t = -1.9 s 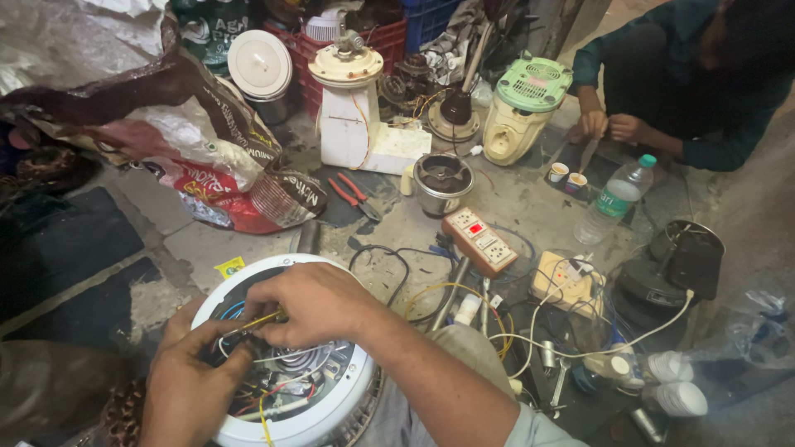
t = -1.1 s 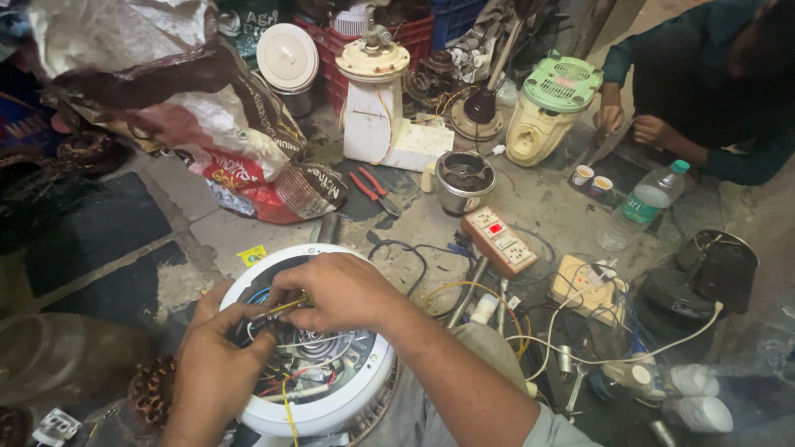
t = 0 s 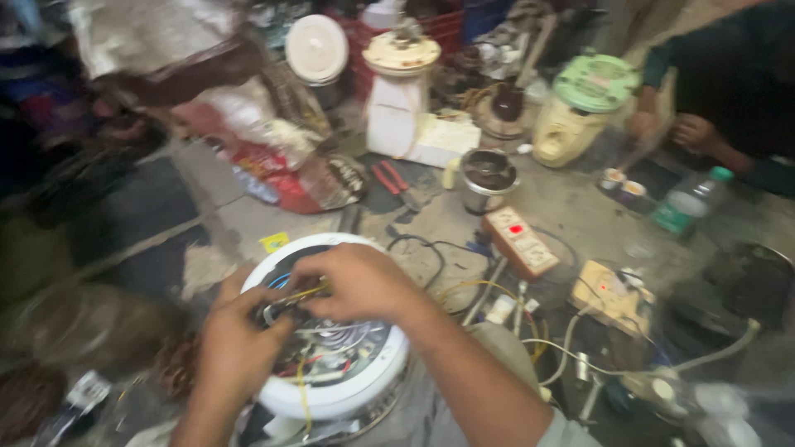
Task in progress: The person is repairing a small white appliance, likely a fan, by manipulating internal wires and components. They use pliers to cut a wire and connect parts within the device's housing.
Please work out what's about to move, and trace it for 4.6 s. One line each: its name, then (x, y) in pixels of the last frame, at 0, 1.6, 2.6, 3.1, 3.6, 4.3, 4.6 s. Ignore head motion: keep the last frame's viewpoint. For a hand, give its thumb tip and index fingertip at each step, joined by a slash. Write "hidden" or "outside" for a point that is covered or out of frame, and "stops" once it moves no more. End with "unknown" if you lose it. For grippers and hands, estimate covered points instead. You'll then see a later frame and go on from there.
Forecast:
round white appliance housing: (325, 330) outside (156, 435) (158, 427) (159, 421) (158, 414) (157, 414)
small yellow screwdriver: (299, 296) hidden (238, 320) hidden hidden hidden hidden
small black switch with wires: (273, 312) hidden (185, 344) (197, 329) stops

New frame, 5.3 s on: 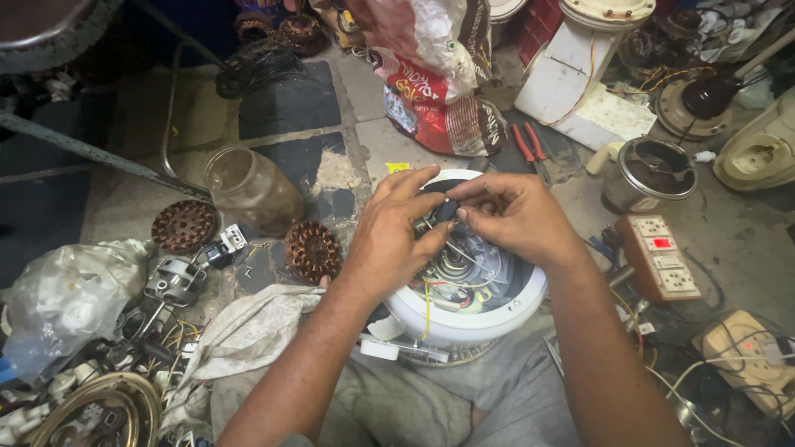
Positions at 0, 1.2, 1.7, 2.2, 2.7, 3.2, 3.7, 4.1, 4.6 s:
round white appliance housing: (461, 260) (454, 263) (448, 262) (448, 260) (449, 258) (451, 263) (457, 265) (455, 266) (446, 266)
small black switch with wires: (446, 210) (440, 214) (428, 217) (429, 213) (433, 212) (438, 213) (441, 218) (431, 215) (431, 215)
left hand: (445, 231)/(443, 196) (441, 232)/(438, 197) (437, 231)/(426, 197) (433, 230)/(422, 207) (418, 219)/(416, 206) (391, 217)/(406, 189) (424, 233)/(417, 210) (421, 225)/(415, 213) (400, 226)/(394, 212)
right hand: (465, 216)/(452, 198) (463, 212)/(450, 200) (449, 215)/(448, 208) (462, 218)/(452, 205) (460, 213)/(452, 201) (460, 211)/(453, 201) (459, 215)/(452, 208) (468, 205)/(464, 194) (449, 211)/(448, 207)

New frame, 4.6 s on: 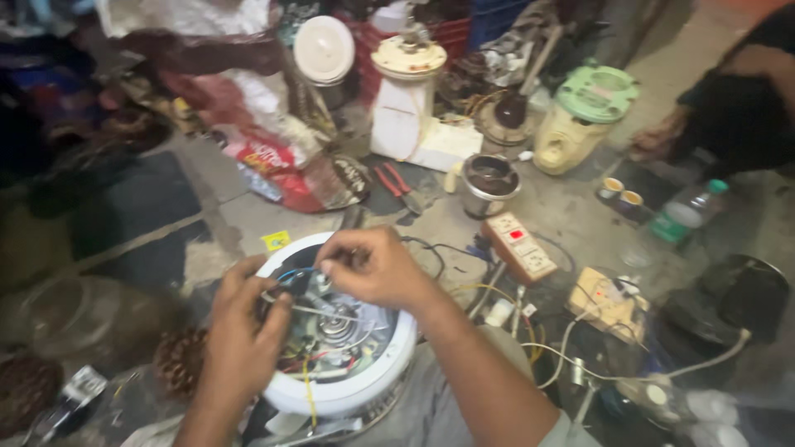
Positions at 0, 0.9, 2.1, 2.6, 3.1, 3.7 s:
round white appliance housing: (333, 325) (346, 308) (341, 320) stops
left hand: (286, 298)/(277, 286) (300, 282)/(290, 274) (294, 293)/(285, 279) (291, 290)/(284, 279) (292, 290)/(286, 277) (294, 284)/(290, 273)

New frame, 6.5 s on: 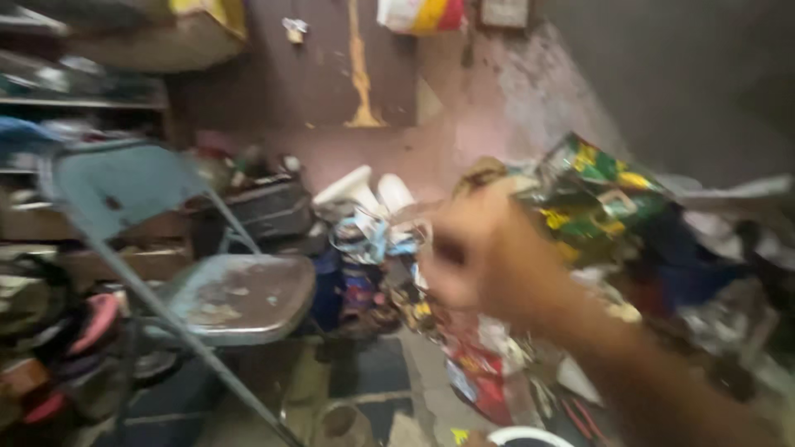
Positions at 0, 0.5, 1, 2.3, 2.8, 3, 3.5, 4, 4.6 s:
round white appliance housing: (528, 440) outside outside outside outside stops
left hand: outside/(511, 434) outside outside outside outside outside outside outside/(514, 432) outside/(513, 433)
right hand: (437, 261)/(406, 234) outside outside outside outside outside outside outside outside

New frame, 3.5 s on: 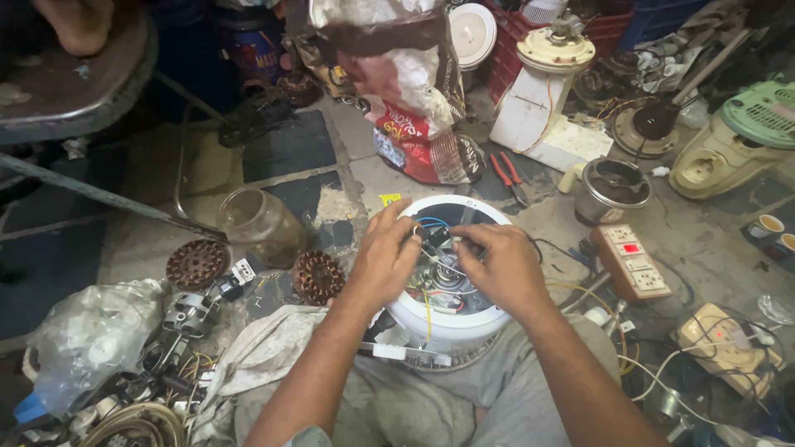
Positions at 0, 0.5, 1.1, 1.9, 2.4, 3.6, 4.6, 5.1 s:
left hand: (415, 240)/(419, 230) (401, 235)/(405, 204) (398, 236)/(404, 205) (405, 249)/(417, 224) (405, 247)/(416, 233) (404, 241)/(418, 233) (405, 243)/(422, 226) (419, 234)/(418, 230)

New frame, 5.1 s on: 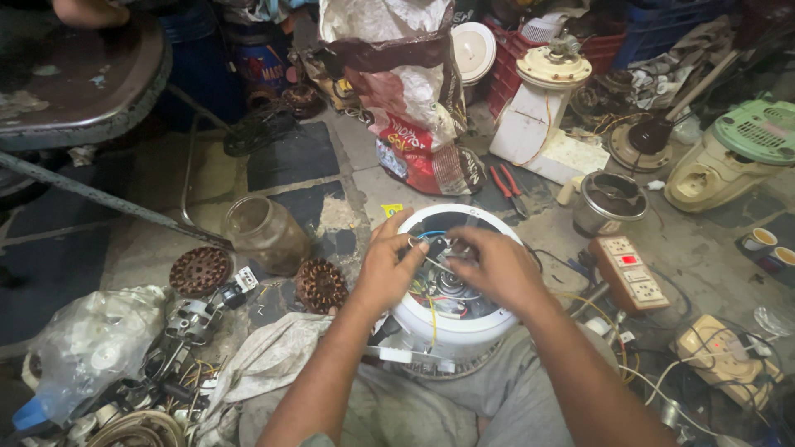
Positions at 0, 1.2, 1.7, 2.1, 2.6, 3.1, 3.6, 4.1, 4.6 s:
right hand: (449, 266)/(450, 239) (453, 253)/(444, 237) (454, 253)/(444, 237) (454, 252)/(444, 237) (456, 253)/(445, 237) (442, 253)/(439, 233) (448, 252)/(438, 238) stops

